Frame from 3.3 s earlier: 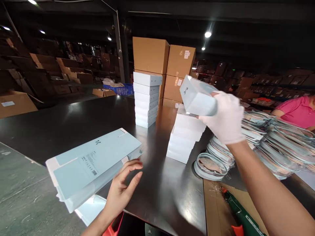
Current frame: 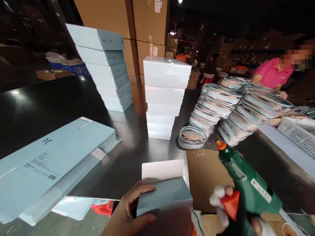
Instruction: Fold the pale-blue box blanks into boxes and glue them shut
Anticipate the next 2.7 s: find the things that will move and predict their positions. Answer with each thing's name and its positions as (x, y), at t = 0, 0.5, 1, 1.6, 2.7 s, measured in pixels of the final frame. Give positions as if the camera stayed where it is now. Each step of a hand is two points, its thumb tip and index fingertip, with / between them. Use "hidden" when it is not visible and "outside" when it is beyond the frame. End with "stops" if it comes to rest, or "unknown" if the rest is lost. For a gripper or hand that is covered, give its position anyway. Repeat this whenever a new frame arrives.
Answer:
pale-blue box: (165, 200) (169, 192) (161, 199) (164, 211) (168, 215)
left hand: (155, 212)/(155, 189) (161, 214)/(163, 191) (150, 210)/(149, 190) (149, 214)/(145, 196) (142, 219)/(148, 181)

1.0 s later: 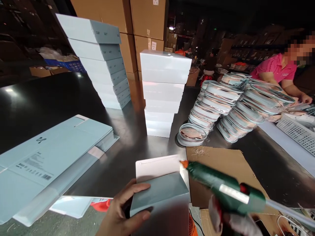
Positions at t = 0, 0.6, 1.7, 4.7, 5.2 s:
green hot glue gun: hidden (225, 175) (225, 175) (182, 172) (215, 174)
pale-blue box: (160, 197) (163, 210) (166, 213) (171, 162) (167, 169)
left hand: (148, 208)/(147, 188) (148, 213)/(142, 195) (140, 218)/(146, 179) (164, 172)/(165, 157) (159, 171)/(159, 155)

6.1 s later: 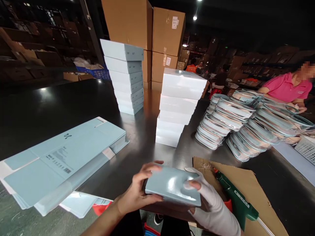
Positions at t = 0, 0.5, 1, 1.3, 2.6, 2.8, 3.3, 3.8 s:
pale-blue box: (184, 84) (184, 84) (184, 84) (184, 84) (147, 75) (140, 75) stops
pale-blue box: (173, 188) (168, 185) (226, 25) (190, 58) (151, 55) (143, 53) stops
pale-blue box: (64, 157) (64, 157) (64, 157) (64, 157) (64, 157) (70, 152) (109, 187) (148, 182)
stack of pale-blue boxes: (173, 121) (173, 121) (173, 121) (173, 121) (146, 106) (142, 107) stops
left hand: (159, 198)/(153, 176) (144, 173)/(145, 165) (138, 174)/(142, 172) (126, 182)/(131, 179) (73, 133)/(67, 128) (79, 125)/(60, 132) (82, 185)/(73, 185) (132, 203)/(142, 174)
right hand: (188, 207)/(188, 186) (199, 178)/(203, 160) (215, 82)/(240, 23) (214, 44)/(212, 29) (149, 118)/(154, 115) (147, 126)/(148, 123) (147, 189)/(143, 176) (173, 181)/(183, 160)

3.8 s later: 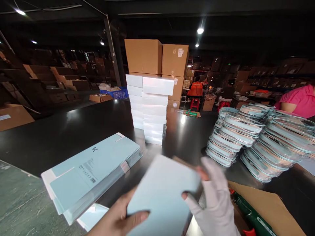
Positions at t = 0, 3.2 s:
pale-blue box: (162, 197) outside
left hand: (150, 214)/(156, 188) outside/(165, 224)
right hand: (186, 195)/(194, 174) outside/(205, 204)

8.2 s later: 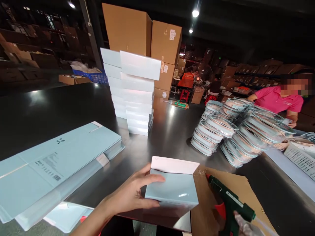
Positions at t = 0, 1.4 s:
left hand: (157, 203)/(165, 182) (145, 169)/(140, 158)

